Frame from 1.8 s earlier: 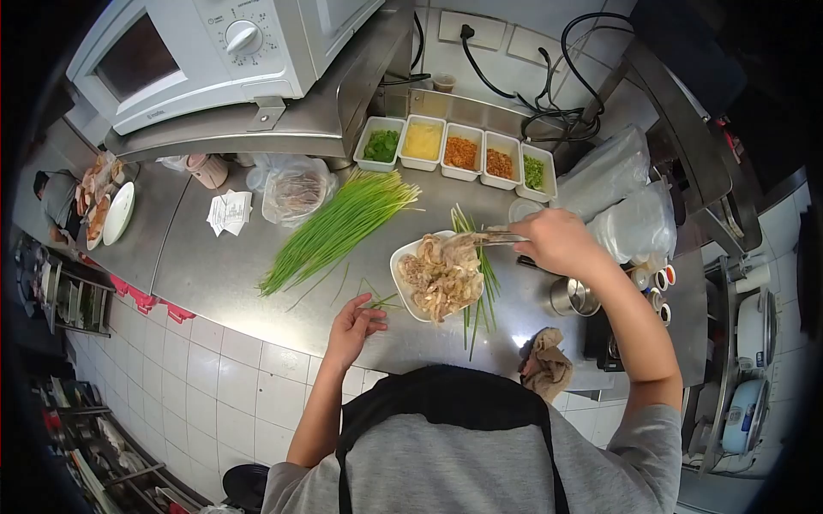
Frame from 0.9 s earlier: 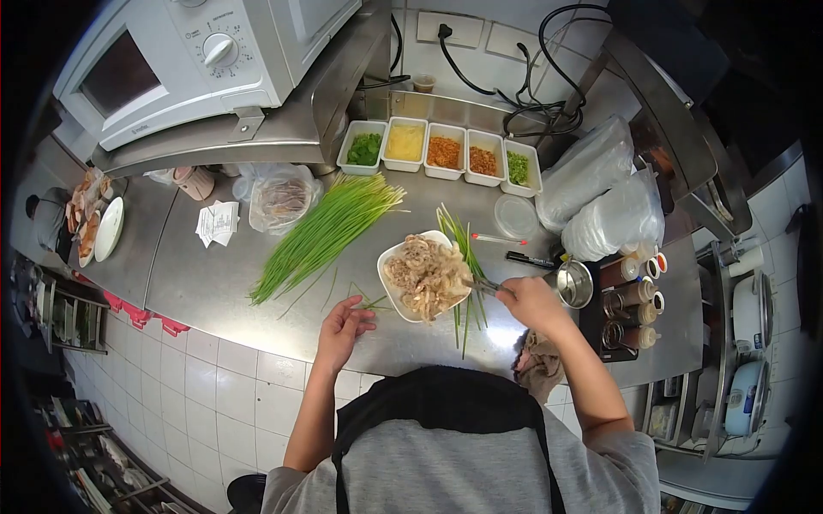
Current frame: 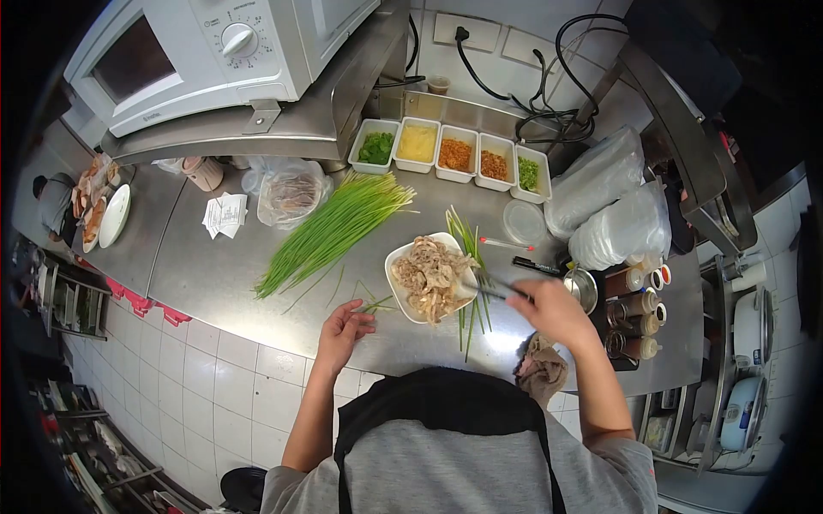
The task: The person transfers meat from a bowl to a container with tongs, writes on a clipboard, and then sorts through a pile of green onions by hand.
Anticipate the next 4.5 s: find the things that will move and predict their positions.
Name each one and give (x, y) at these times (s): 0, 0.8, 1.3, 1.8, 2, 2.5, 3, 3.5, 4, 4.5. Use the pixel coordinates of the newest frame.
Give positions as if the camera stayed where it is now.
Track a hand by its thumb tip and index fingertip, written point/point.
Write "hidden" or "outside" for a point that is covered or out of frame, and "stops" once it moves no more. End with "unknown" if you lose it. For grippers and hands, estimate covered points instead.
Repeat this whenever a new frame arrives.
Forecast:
white bowl of meat: (430, 276) (430, 276) (430, 276) (430, 276) (430, 276) (430, 276) (431, 276) (431, 279) (442, 273) (559, 309)
metal tongs: (499, 290) (479, 313) (479, 287) (479, 320) (489, 312) (480, 300) (477, 307) (456, 242) (586, 293) (585, 294)
left hand: (356, 316)/(361, 302) (368, 314)/(374, 300) (366, 315)/(372, 301) (373, 314)/(378, 301) (373, 314)/(379, 300) (376, 312)/(380, 293) (391, 294)/(409, 280) (406, 315)/(395, 295) (410, 301)/(410, 278) (521, 306)/(532, 288)
right hand: (511, 303)/(516, 293) (506, 324)/(502, 318) (503, 302)/(503, 289) (494, 329)/(498, 320) (505, 324)/(508, 313) (499, 313)/(503, 304) (486, 316)/(489, 306) (469, 254)/(471, 249) (604, 301)/(611, 302) (611, 307)/(588, 303)

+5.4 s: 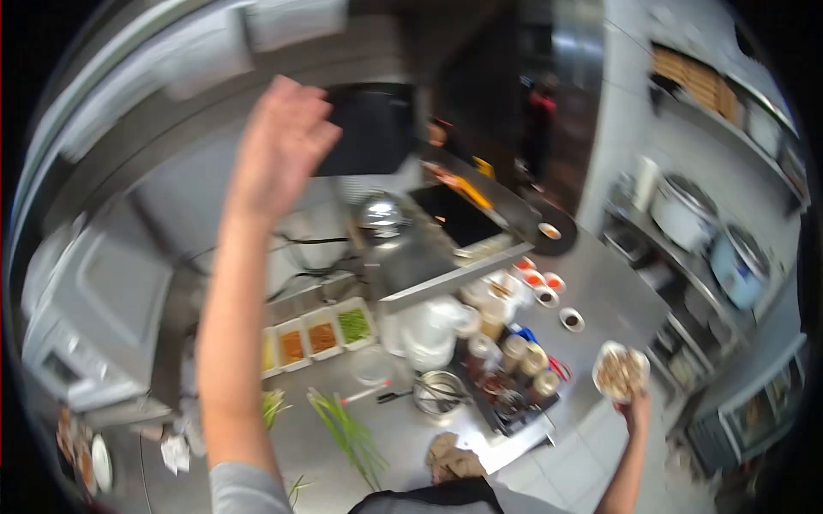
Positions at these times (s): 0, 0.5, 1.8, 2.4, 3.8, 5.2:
white bowl of meat: (620, 371) (615, 325) (591, 304) hidden hidden hidden
white paper order ticket: (296, 21) (309, 38) (149, 435) hidden hidden hidden
left hand: (274, 95)/(294, 80) (285, 92)/(298, 80) (152, 431)/(144, 433) (253, 437)/(251, 430) (313, 451)/(322, 448) (305, 456)/(316, 456)
right hand: (633, 384)/(628, 382) (620, 339)/(615, 340) (643, 425)/(639, 422) (399, 461)/(395, 458) (321, 425)/(316, 425) (324, 429)/(319, 429)

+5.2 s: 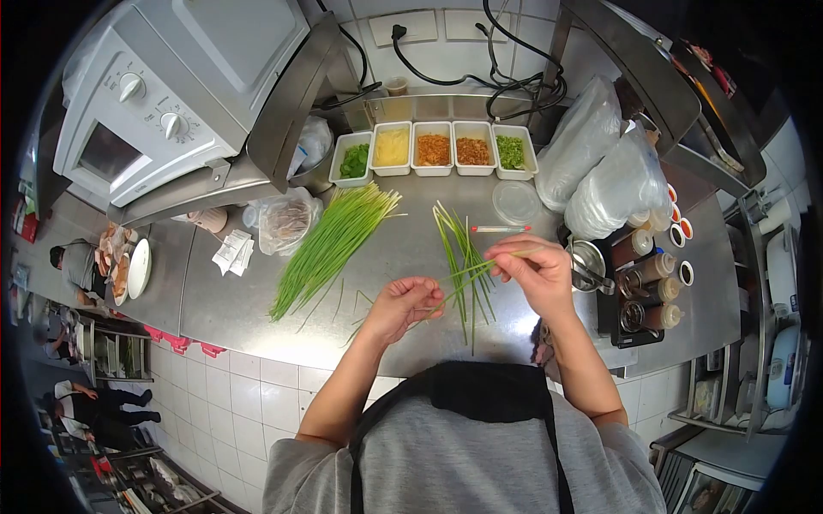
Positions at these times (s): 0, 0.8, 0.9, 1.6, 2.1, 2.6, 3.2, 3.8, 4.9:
red and white pen: (500, 229) (500, 229) (500, 229) (500, 229) (526, 227) (526, 230) stops
small bunch of green onions: (463, 260) (463, 260) (463, 260) (460, 269) (479, 263) (479, 263) (480, 264) (472, 270) (472, 270)
green onion stalk: (473, 270) (492, 251) (489, 269) hidden hidden hidden hidden hidden hidden
green onion stalk: hidden hidden hidden hidden hidden hidden hidden (362, 229) (412, 275)
left hand: (427, 282)/(438, 285) (415, 314)/(424, 314) (404, 301)/(412, 301) (431, 309)/(429, 279) (372, 302)/(364, 276) (378, 238)/(375, 221) (360, 221)/(354, 224) (363, 234)/(359, 233) (410, 279)/(413, 281)
right hand: (502, 257)/(493, 253) (536, 234)/(527, 230) (516, 253)/(508, 251) (438, 254)/(441, 224) (502, 239)/(499, 220) (500, 249)/(502, 235) (457, 287)/(457, 264) (415, 250)/(414, 239) (430, 239)/(433, 248)

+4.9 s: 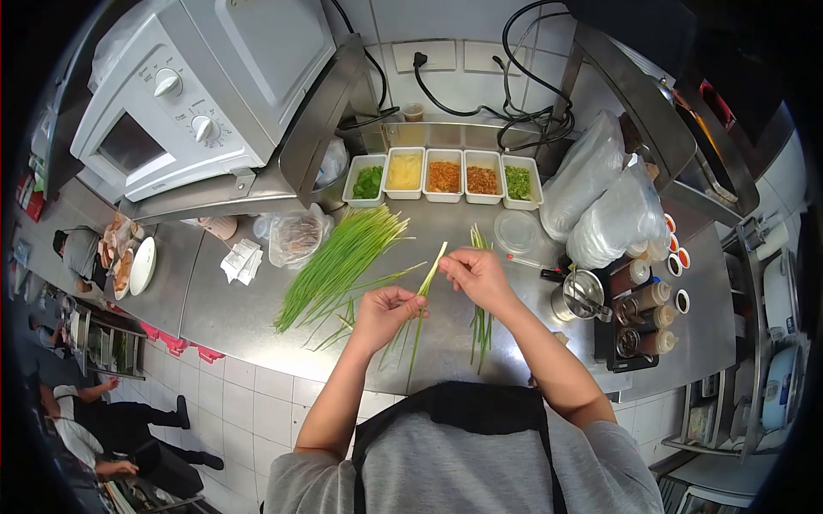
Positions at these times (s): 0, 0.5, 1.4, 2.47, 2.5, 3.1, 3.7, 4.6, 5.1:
green onion stalk: (422, 296) (405, 300) (366, 291) (369, 317) (371, 317) (362, 308) (363, 309) (386, 294) (395, 298)
left hand: (420, 300)/(422, 302) (402, 299)/(410, 297) (373, 288)/(378, 290) (387, 319)/(381, 315) (389, 319)/(383, 314) (376, 306)/(373, 296) (364, 304)/(379, 301) (390, 289)/(412, 289) (408, 295)/(418, 298)
right hand: (441, 262)/(443, 272) (430, 305)/(423, 281) (469, 256)/(464, 259) (395, 313)/(390, 311) (394, 312)/(389, 310) (426, 313)/(419, 308) (465, 262)/(476, 245) (421, 261)/(414, 268) (422, 261)/(420, 264)

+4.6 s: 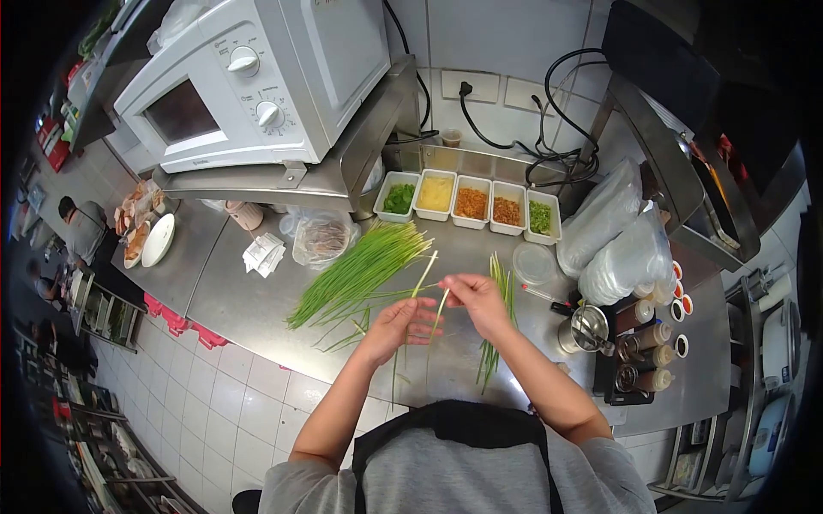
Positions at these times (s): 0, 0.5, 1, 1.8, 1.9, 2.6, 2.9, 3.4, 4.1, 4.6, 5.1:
green onion stalk: (410, 303) (419, 308) (363, 308) (389, 286) (392, 290) (435, 281) (432, 285) (443, 293) (476, 280) (497, 286) hidden
thin green onion stalk: (438, 312) (435, 301) (460, 286) hidden hidden hidden hidden hidden hidden hidden hidden
left hand: (416, 298)/(435, 302) (431, 307)/(440, 311) (379, 303)/(383, 303) (411, 282)/(412, 288) (416, 285)/(416, 290) (405, 320)/(414, 319) (413, 322)/(421, 313) (410, 317)/(413, 306) (408, 335)/(421, 342) (404, 294)/(402, 290) (435, 317)/(429, 316)
right hand: (449, 277)/(440, 282) (449, 277)/(447, 280) (477, 250)/(462, 256) (480, 294)/(490, 290) (466, 289)/(475, 274) (464, 246)/(460, 250) (459, 255)/(452, 255) (461, 282)/(462, 273) (512, 247)/(512, 244) (496, 264)/(496, 274) (486, 273)/(498, 277)

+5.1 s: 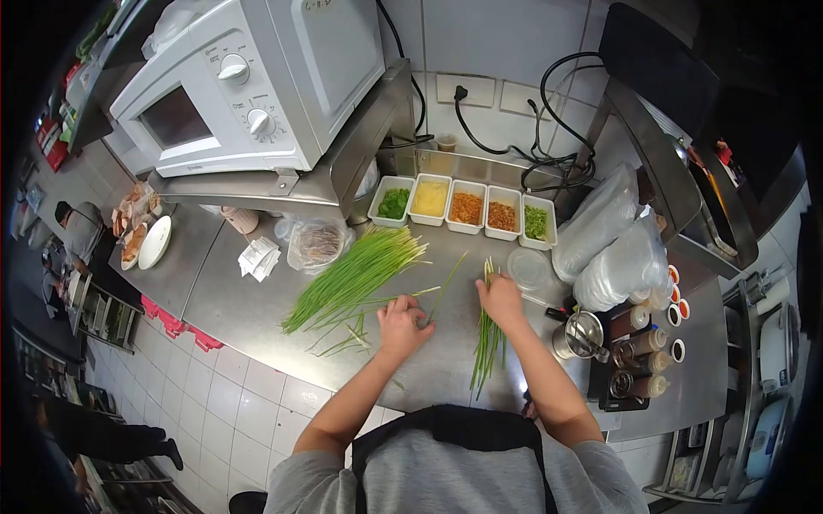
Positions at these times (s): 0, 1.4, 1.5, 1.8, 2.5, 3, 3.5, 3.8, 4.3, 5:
green onion stalk: (392, 299) (433, 326) (426, 333) (330, 353) (288, 357) (319, 333) (346, 344) (362, 346) (375, 339) (426, 296)
left hand: (428, 323)/(422, 322) (413, 311)/(410, 307) (412, 316)/(408, 313) (362, 329)/(362, 331) (367, 319)/(371, 318) (380, 308)/(384, 307) (386, 321)/(390, 319) (399, 318)/(403, 318) (408, 311)/(415, 309) (393, 323)/(400, 315)
right hand: (480, 279)/(492, 283) (435, 303)/(429, 299) (436, 301)/(430, 299) (440, 291)/(436, 281) (427, 246)/(419, 246) (410, 290)/(413, 295) (453, 236)/(444, 242) (419, 282)/(418, 291) (422, 285)/(419, 293) (475, 255)/(470, 256)

